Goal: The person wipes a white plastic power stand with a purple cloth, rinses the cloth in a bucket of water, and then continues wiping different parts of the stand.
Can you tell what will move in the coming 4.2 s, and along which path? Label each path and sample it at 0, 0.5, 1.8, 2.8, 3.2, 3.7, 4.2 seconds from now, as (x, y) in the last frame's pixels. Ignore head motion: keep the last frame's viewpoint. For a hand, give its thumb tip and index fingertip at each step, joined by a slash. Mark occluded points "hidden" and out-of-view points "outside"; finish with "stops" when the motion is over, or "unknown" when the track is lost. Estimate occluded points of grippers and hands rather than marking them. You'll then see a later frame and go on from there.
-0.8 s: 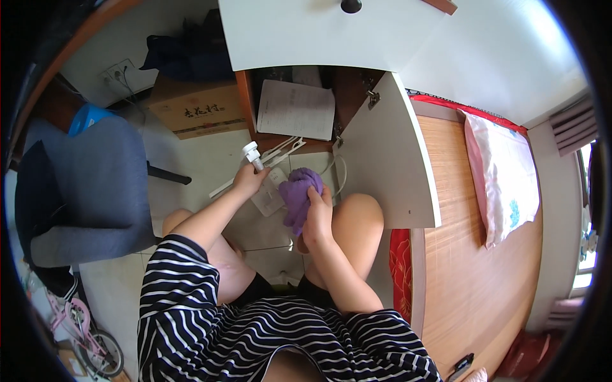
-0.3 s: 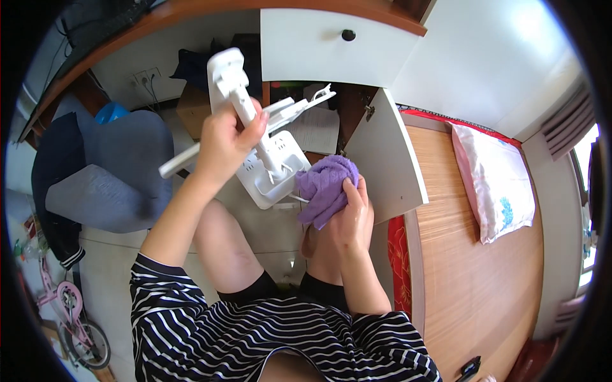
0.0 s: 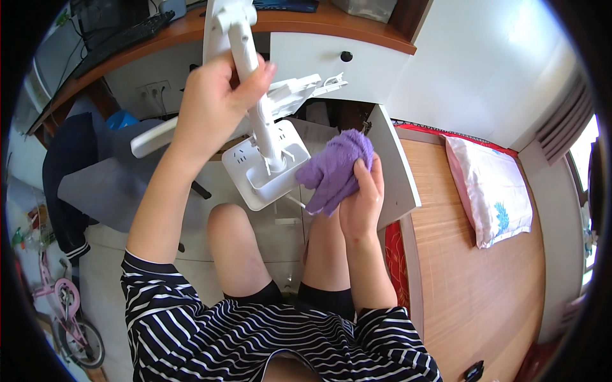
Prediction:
white plastic power stand with lamp arms: (260, 117) (250, 90) (269, 167) (255, 171) (267, 169) stops
purple cloth: (335, 170) (336, 149) (300, 206) (259, 174) (241, 169) (271, 209) (285, 215)
left hand: (269, 66)/(256, 75) (241, 6)/(233, 29) (272, 217)/(263, 186) (282, 225)/(267, 193) (281, 224)/(265, 194) (278, 232)/(279, 207) (245, 209)/(263, 198)
right hand: (358, 161)/(353, 142) (354, 146)/(350, 125) (311, 198)/(308, 180) (246, 182)/(265, 156) (246, 138)/(262, 122) (282, 225)/(282, 204) (272, 224)/(291, 194)

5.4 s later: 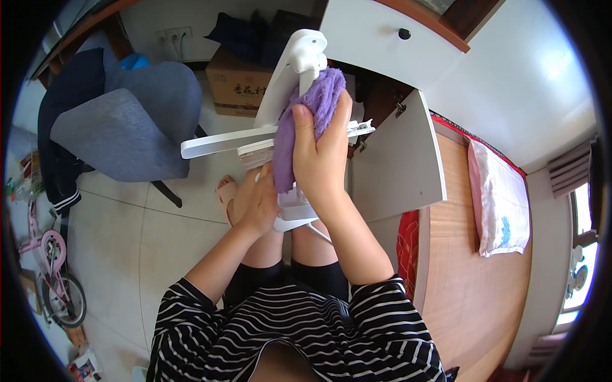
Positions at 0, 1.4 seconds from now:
white plastic power stand with lamp arms: (292, 136) (308, 132)
purple cloth: (306, 117) (325, 195)
left hand: (274, 178)/(287, 162) (305, 175)/(299, 154)
right hand: (291, 113)/(329, 83) (309, 202)/(334, 177)

